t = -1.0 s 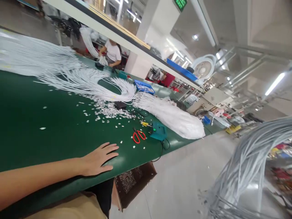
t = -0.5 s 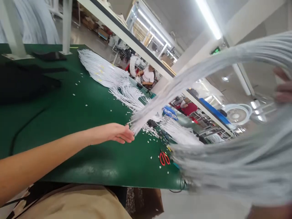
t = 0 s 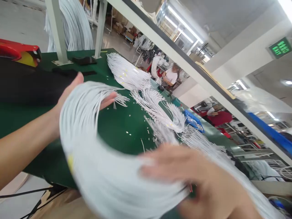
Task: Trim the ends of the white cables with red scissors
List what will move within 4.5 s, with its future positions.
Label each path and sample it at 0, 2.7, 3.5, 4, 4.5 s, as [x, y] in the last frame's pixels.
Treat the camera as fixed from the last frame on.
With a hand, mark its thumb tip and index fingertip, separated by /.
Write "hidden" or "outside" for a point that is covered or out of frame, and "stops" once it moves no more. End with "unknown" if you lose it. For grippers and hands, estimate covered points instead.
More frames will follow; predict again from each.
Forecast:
bundle of white cables: [98, 170] [98, 163] [98, 162] [107, 135] [98, 134]
red scissors: hidden [193, 156] [111, 140] [137, 132] [131, 111]
left hand: [86, 82]/[112, 96] [85, 131]/[85, 132] [98, 120]/[104, 124] [115, 114]/[123, 112] [105, 119]/[112, 112]
right hand: [175, 189]/[147, 161] [183, 143]/[171, 148] [103, 129]/[105, 135] [130, 117]/[131, 119] [121, 100]/[127, 99]

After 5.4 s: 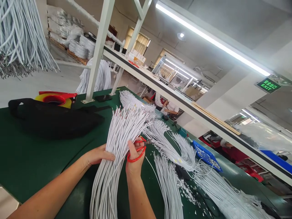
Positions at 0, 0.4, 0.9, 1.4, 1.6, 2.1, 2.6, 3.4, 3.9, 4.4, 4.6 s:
left hand: [113, 160]/[120, 152] [112, 159]/[120, 151] [113, 159]/[122, 150] [113, 158]/[123, 148] [113, 158]/[123, 149] [112, 160]/[121, 151] [112, 155]/[121, 147] [109, 155]/[116, 146] stops

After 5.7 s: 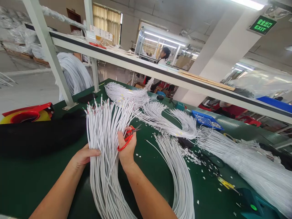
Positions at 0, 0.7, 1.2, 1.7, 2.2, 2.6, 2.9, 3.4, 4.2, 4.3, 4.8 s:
red scissors: [128, 137] [121, 135] [120, 134] [120, 134] [124, 134] stops
left hand: [101, 152]/[106, 143] [105, 150]/[113, 137] [108, 149]/[115, 136] [108, 151]/[115, 138] [103, 150]/[112, 136] [101, 143]/[105, 131] [95, 145]/[101, 128] [93, 146]/[101, 127] [92, 146]/[101, 128] [92, 147]/[101, 128] [92, 146]/[102, 125]
right hand: [122, 131]/[126, 131] [111, 133]/[120, 128] [109, 132]/[119, 127] [112, 132]/[119, 127] [116, 132]/[122, 128] stops

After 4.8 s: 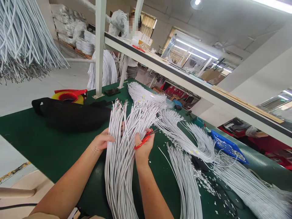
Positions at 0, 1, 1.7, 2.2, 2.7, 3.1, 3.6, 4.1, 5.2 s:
bundle of white cables: [120, 165] [119, 169] outside stops
red scissors: [146, 139] [145, 139] [158, 180] outside outside outside outside outside hidden
left hand: [115, 140]/[124, 122] [114, 139]/[123, 125] [120, 136]/[115, 122] unknown
right hand: [139, 133]/[145, 131] [138, 134]/[144, 132] [155, 179]/[157, 179] outside outside outside outside outside [162, 176]/[161, 167]

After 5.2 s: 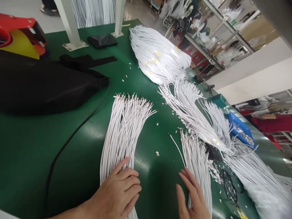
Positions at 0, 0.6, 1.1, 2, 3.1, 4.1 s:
bundle of white cables: [119, 155] [119, 155] [119, 155] [120, 178] outside [125, 212]
left hand: [140, 193]/[144, 194] [141, 190]/[141, 190] [141, 185]/[139, 187] [117, 136]/[123, 133] unknown
right hand: [179, 188]/[179, 175] [127, 143]/[128, 125] [131, 142]/[133, 125] [124, 138]/[124, 132] unknown

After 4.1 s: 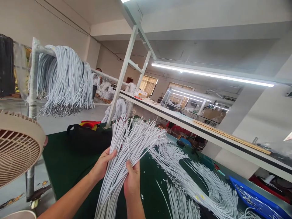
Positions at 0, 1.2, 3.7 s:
bundle of white cables: [115, 176] [111, 181] [102, 202]
left hand: [117, 150]/[121, 145] [115, 149]/[119, 146] [105, 152]/[107, 152]

